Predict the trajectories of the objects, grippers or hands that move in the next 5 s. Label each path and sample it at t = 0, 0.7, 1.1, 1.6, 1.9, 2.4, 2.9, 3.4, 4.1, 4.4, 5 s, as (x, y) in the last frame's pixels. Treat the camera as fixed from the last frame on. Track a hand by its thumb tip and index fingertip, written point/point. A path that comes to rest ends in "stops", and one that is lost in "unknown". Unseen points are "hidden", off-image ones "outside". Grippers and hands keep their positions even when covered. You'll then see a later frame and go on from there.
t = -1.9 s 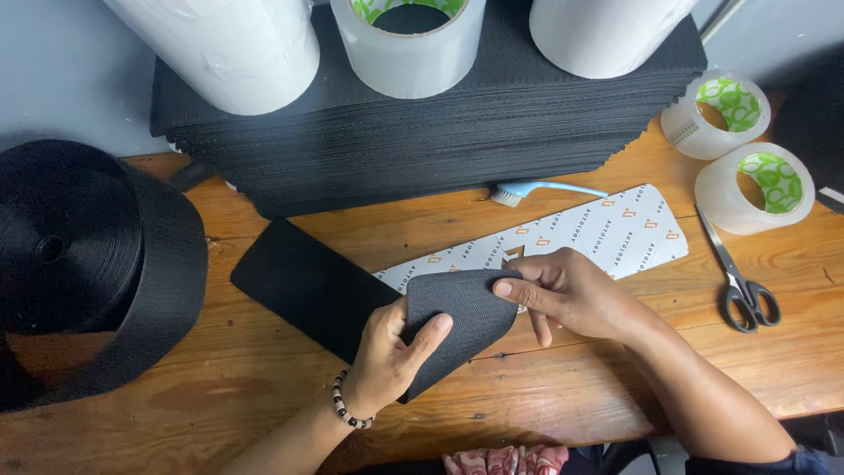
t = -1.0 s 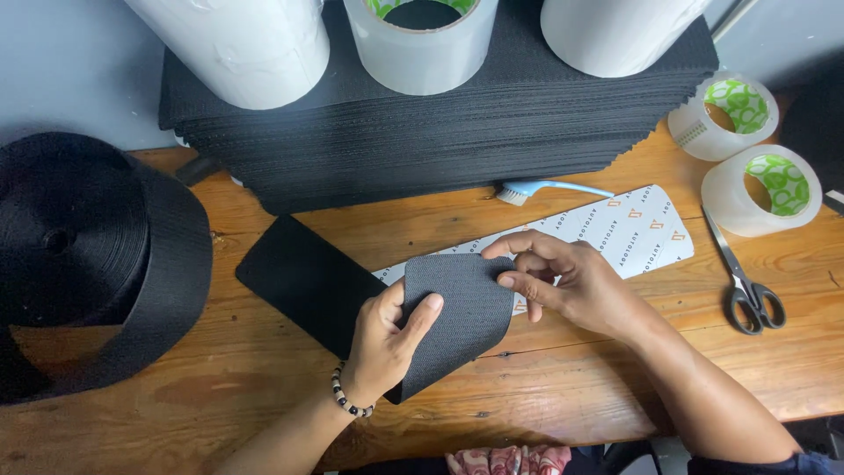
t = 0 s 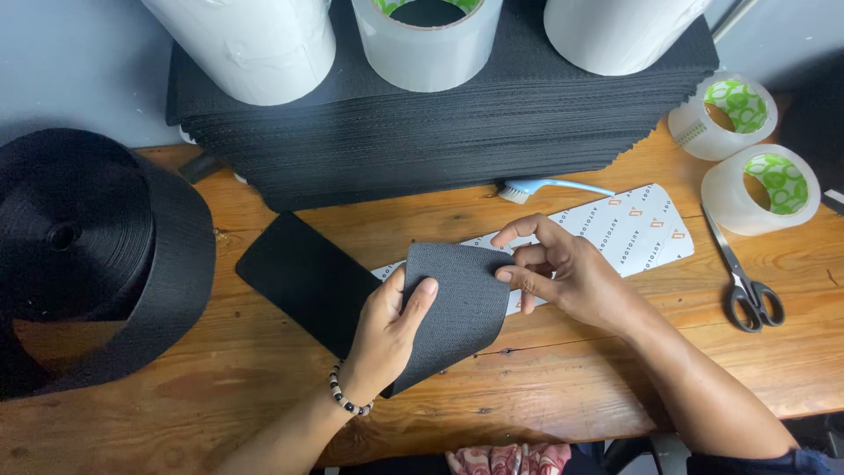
plain black velcro strip: (425, 351) (419, 354) (419, 356) (416, 361) (413, 360) (409, 354) (392, 348) (394, 352) (398, 354) stops
black-handled scissors: (738, 277) (738, 277) (738, 277) (701, 278) (735, 294) (572, 257) (523, 249) (519, 266) (522, 271) stops
left hand: (430, 283)/(437, 293) (429, 282)/(427, 280) (434, 287)/(433, 284) (431, 292)/(415, 306) (436, 294)/(406, 312) (432, 293)/(399, 313) (416, 278)/(372, 301) (420, 282)/(380, 301) (432, 293)/(387, 310) (436, 296)/(407, 304) (437, 297)/(395, 312)
right hand: (502, 276)/(500, 251) (628, 262)/(628, 248) (763, 300)/(769, 283) (742, 314)/(769, 300) (776, 324)/(780, 314) (627, 299)/(602, 286) (578, 332)/(567, 292) (567, 345)/(565, 296) (563, 345)/(561, 296) (562, 345)/(558, 298) (559, 354)/(565, 306)

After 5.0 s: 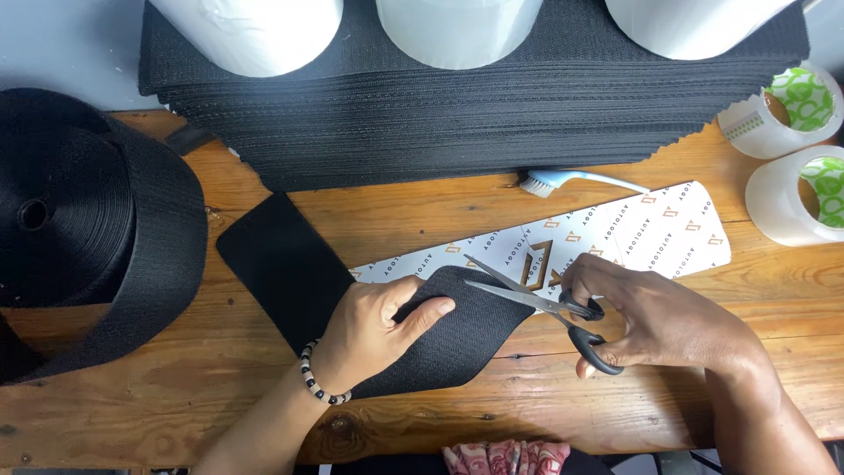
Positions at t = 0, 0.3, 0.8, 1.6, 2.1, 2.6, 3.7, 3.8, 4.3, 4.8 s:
black-handled scissors: (554, 307) (555, 307) (574, 276) (572, 237) (573, 242) (570, 240) (552, 302) (552, 302) (564, 292) (571, 286)
left hand: (447, 306)/(401, 318) (449, 308)/(403, 319) (448, 306)/(402, 317) (436, 283)/(402, 299) (451, 288)/(416, 312) (446, 288)/(407, 312) (450, 305)/(393, 315) (451, 305)/(389, 316) (449, 304)/(389, 312) (442, 290)/(383, 307)
right hand: (575, 369)/(585, 318) (573, 370)/(584, 322) (581, 338)/(586, 299) (565, 296)/(578, 280) (520, 293)/(533, 263) (530, 294)/(536, 268) (582, 365)/(585, 319) (584, 365)/(588, 319) (592, 355)/(591, 305) (608, 345)/(598, 309)

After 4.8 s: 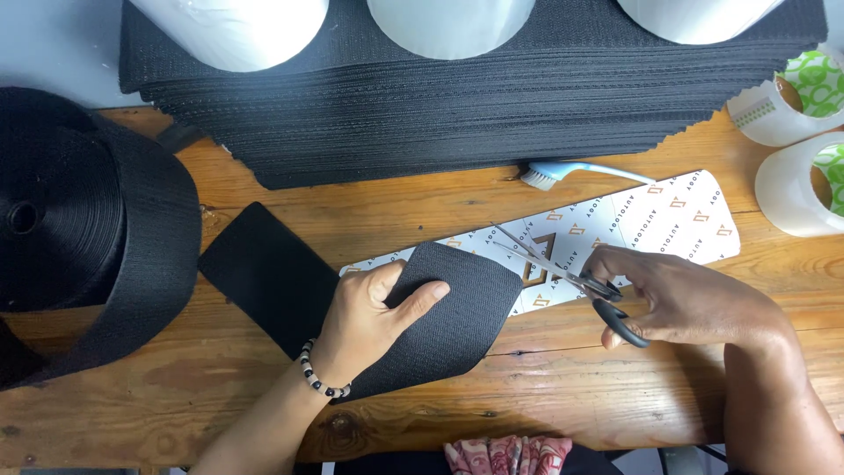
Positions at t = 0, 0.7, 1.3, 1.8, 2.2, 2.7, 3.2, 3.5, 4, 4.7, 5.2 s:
plain black velcro strip: (400, 363) (399, 363) (401, 365) (402, 365) (397, 361) (385, 351) (405, 371) (342, 339) (497, 286) (468, 265) (506, 249)
black-handled scissors: (575, 281) (568, 292) (565, 294) (570, 291) (706, 198) (793, 269) outside stops
left hand: (441, 288)/(381, 306) (440, 287)/(385, 305) (448, 293)/(393, 306) (446, 292)/(394, 305) (437, 285)/(394, 301) (401, 263)/(383, 285) (449, 296)/(406, 308) (499, 352)/(494, 326) (443, 323)/(447, 251) (386, 332)/(405, 243) (356, 300)/(331, 214)
right hand: (613, 341)/(603, 304) (602, 353)/(608, 314) (595, 355)/(601, 317) (594, 348)/(603, 309) (713, 234)/(717, 209) (783, 289)/(812, 279) (700, 276)/(711, 234) (541, 297)/(532, 290) (696, 280)/(705, 265) (637, 244)/(655, 192) (679, 239)/(708, 194)

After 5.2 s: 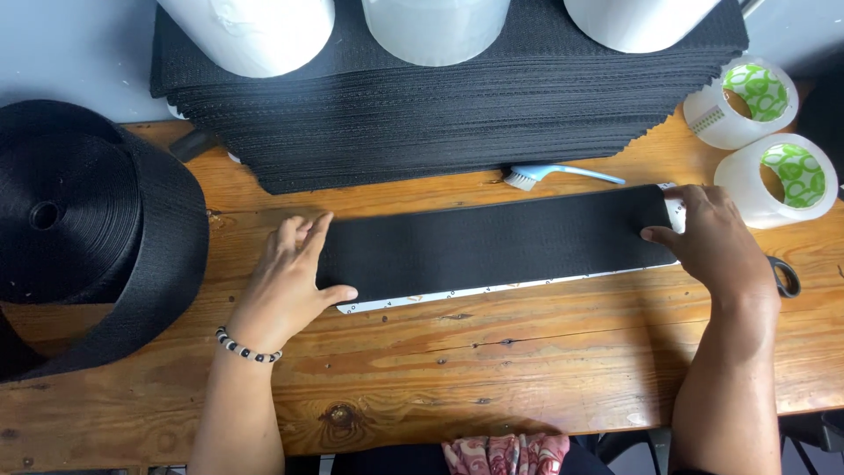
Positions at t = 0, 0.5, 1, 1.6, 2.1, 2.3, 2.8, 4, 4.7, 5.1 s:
plain black velcro strip: (491, 247) (499, 248) (509, 248) (507, 252) (492, 192) (489, 202) (492, 207) (498, 210) stops
black logo-cutout strip with white printed backing: (508, 286) (508, 286) (508, 286) (508, 299) (486, 225) (470, 222) (492, 178) stops
left hand: (351, 297)/(328, 216) (349, 286)/(313, 244) (355, 285)/(329, 220) (347, 287)/(327, 242) (299, 215)/(261, 233) (297, 215)/(258, 228) (298, 215)/(268, 234) (307, 226)/(294, 223) (307, 226)/(291, 232) (308, 230)/(308, 218)
right hand: (647, 234)/(670, 193) (655, 231)/(683, 196) (667, 230)/(697, 184) (664, 236)/(674, 217) (672, 207)/(674, 194) (669, 214)/(705, 211) (670, 208)/(666, 202) (678, 208)/(697, 219) (675, 210)/(710, 222) (678, 210)/(688, 216)

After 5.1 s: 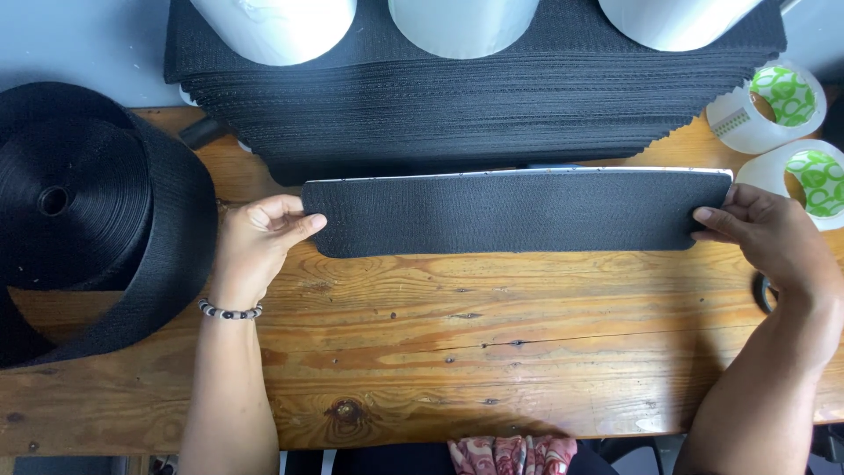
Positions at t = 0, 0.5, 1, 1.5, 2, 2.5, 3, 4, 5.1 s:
black logo-cutout strip with white printed backing: (517, 170) (518, 171) (518, 172) (519, 172) (494, 258) (504, 259) (511, 258) (529, 176) (502, 256)
left hand: (321, 222)/(322, 209) (322, 221)/(308, 227) (322, 223)/(309, 227) (317, 220)/(304, 228) (317, 219)/(293, 236) (314, 218)/(294, 227) (316, 220)/(307, 221) (320, 217)/(303, 221) (267, 256)/(301, 256)
right hand: (699, 214)/(709, 220) (698, 218)/(699, 217) (698, 218)/(702, 219) (694, 218)/(704, 226) (693, 217)/(704, 227) (694, 218)/(701, 221) (706, 214)/(714, 218) (721, 203)/(732, 199) (721, 223)/(696, 225)

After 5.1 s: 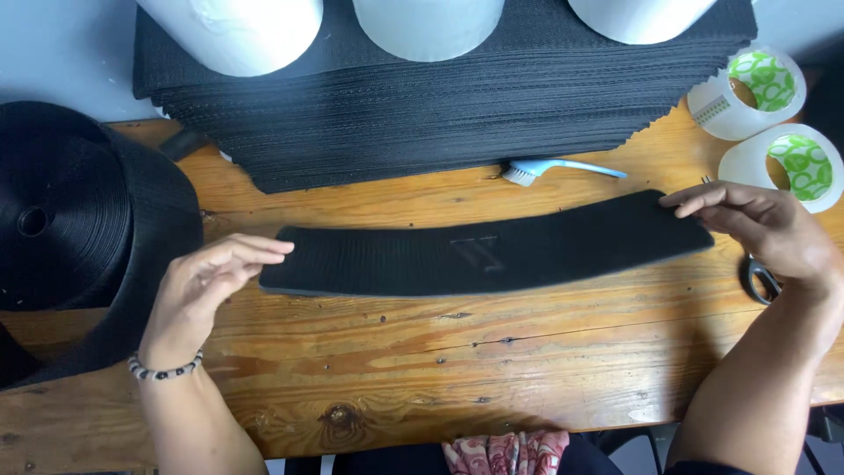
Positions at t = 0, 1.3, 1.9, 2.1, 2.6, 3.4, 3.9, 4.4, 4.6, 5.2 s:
black logo-cutout strip with white printed backing: (485, 256) (500, 225) (517, 206) (512, 206) (454, 209) (455, 212) (467, 218) (474, 224) (479, 222) (487, 240)
left hand: (248, 268)/(283, 266) (298, 279)/(268, 233) (317, 239)/(283, 204) (313, 238)/(279, 205) (266, 224)/(228, 214) (267, 222)/(235, 215) (284, 227)/(267, 197) (286, 228)/(278, 202) (287, 228)/(282, 202) (297, 243)/(285, 207)
right hand: (702, 212)/(678, 215) (703, 188)/(744, 154) (718, 184)/(759, 158) (713, 183)/(752, 160) (658, 203)/(686, 171) (655, 206)/(679, 172) (656, 212)/(657, 175) (651, 201)/(666, 185) (658, 192)/(673, 188) (665, 203)/(674, 185)

